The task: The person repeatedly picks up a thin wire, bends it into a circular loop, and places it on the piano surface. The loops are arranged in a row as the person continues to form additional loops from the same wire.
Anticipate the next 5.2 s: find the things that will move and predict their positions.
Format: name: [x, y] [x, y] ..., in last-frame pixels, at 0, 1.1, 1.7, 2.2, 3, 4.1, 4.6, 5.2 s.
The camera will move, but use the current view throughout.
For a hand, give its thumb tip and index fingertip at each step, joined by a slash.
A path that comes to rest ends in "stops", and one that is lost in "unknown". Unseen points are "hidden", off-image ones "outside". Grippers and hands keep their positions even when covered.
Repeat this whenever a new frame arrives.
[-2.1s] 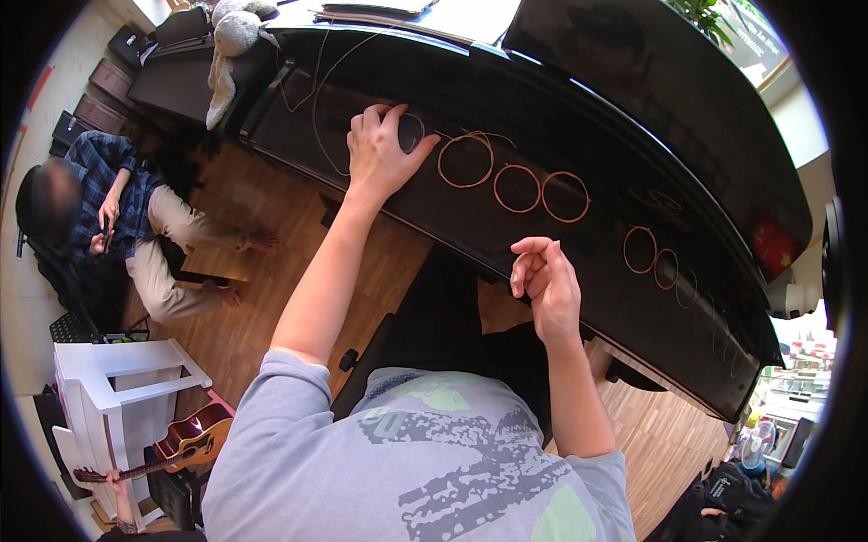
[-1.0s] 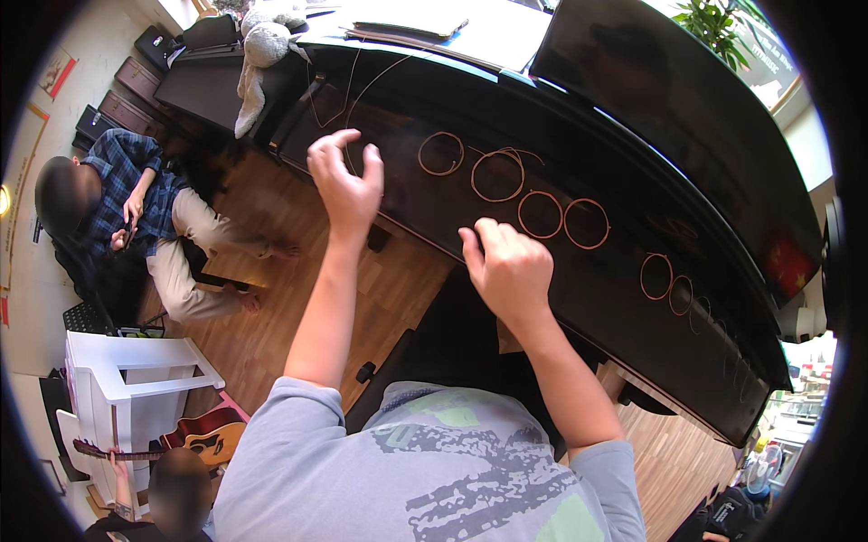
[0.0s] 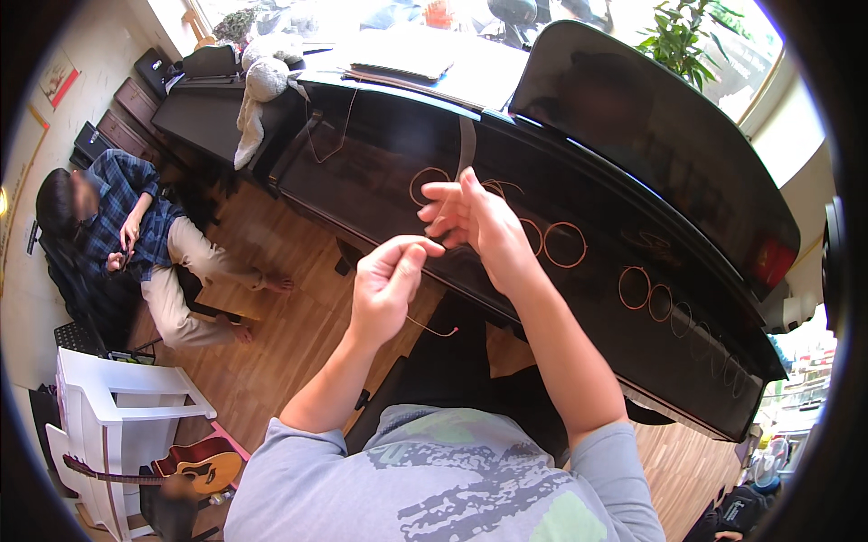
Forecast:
thin bronze guitar string with red end: [437, 247] [560, 371] [659, 355] [619, 386] [610, 365] [633, 317] [613, 362] [549, 368]
left hand: [418, 248]/[436, 251] [418, 297]/[437, 292] [594, 402]/[621, 348] [599, 381]/[600, 387] [614, 334]/[603, 357] [622, 293]/[625, 291] [605, 356]/[617, 355] [537, 353]/[534, 355]
right hand: [463, 173]/[429, 194] [650, 199]/[607, 229] [701, 359]/[664, 369] [691, 358]/[683, 342] [664, 382]/[668, 377] [590, 361]/[599, 334] [614, 361]/[613, 347] [649, 407]/[642, 416]

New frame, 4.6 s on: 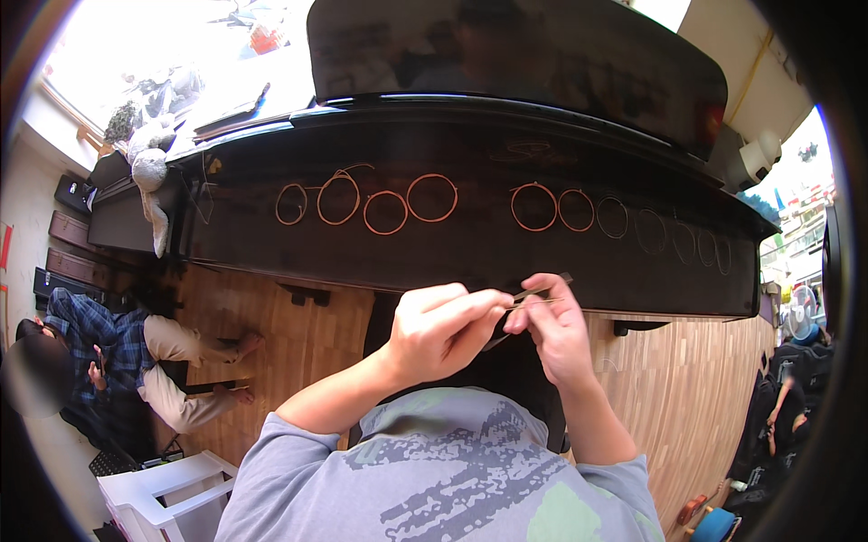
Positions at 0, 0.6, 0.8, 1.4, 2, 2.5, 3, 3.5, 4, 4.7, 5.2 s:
thin bronze guitar string with red end: [515, 304] [434, 338] [422, 334] [486, 353] [468, 337] [491, 315] [487, 290] [478, 309] [482, 294] [475, 286] [469, 284]
left hand: [490, 304]/[501, 299] [413, 327]/[414, 330] [401, 329]/[402, 326] [476, 362]/[482, 349] [472, 307]/[474, 323] [479, 288]/[487, 291] [479, 303]/[481, 310] [474, 311]/[472, 309] [449, 277]/[457, 278] [466, 291]/[466, 250] [444, 266]/[463, 271]
right hand: [531, 298]/[525, 283] [590, 337]/[588, 350] [627, 336]/[621, 354] [489, 363]/[479, 339] [484, 322]/[490, 319] [521, 285]/[511, 304] [489, 311]/[486, 291] [487, 326]/[487, 319] [519, 291]/[514, 298] [500, 273]/[490, 290] [509, 294]/[502, 287]

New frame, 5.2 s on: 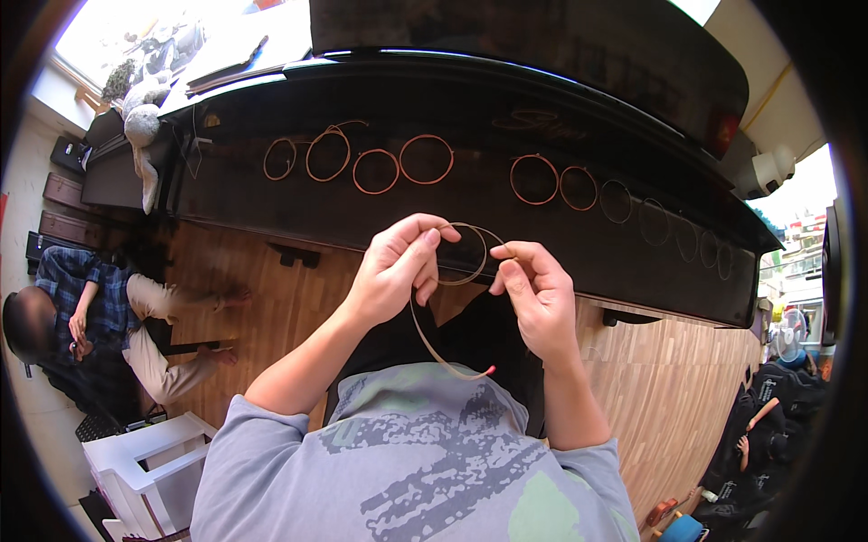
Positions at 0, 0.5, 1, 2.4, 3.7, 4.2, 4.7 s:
thin bronze guitar string with red end: [458, 253] [472, 268] [478, 266] [476, 280] [489, 294] [489, 292] [490, 305]
left hand: [433, 231]/[454, 238] [448, 250]/[465, 256] [450, 250]/[469, 260] [459, 265]/[474, 274] [464, 274]/[486, 270] [466, 295]/[481, 296] [466, 296]/[472, 307]
right hand: [501, 267]/[494, 259] [489, 291]/[473, 271] [489, 285]/[490, 262] [613, 297]/[567, 290] [498, 304]/[489, 294] [507, 300]/[495, 296] [498, 309]/[502, 296]

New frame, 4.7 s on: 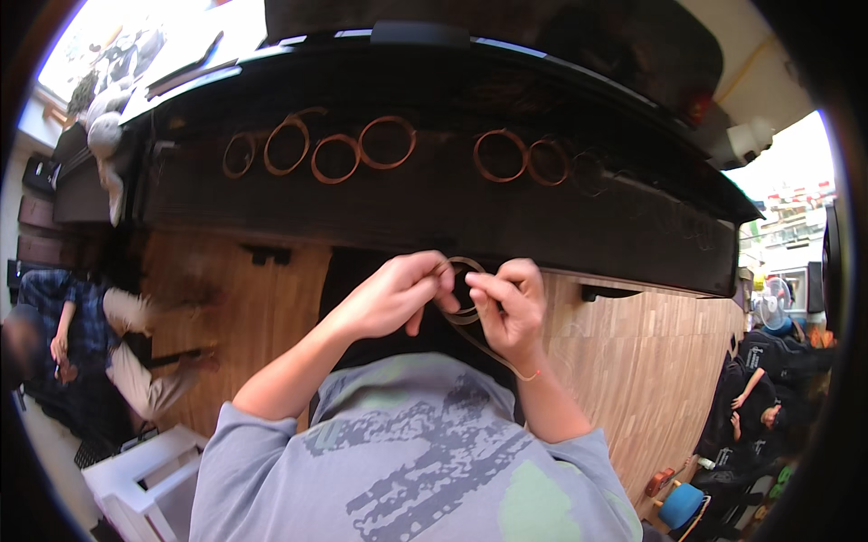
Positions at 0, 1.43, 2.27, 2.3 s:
thin bronze guitar string with red end: [461, 287] [449, 259] [419, 254] [417, 255]
left hand: [435, 280]/[442, 290] [436, 260]/[438, 224] [398, 230]/[422, 198] [392, 228]/[419, 197]
right hand: [470, 291]/[473, 277] [465, 281]/[446, 277] [429, 318]/[434, 273] [430, 318]/[435, 278]

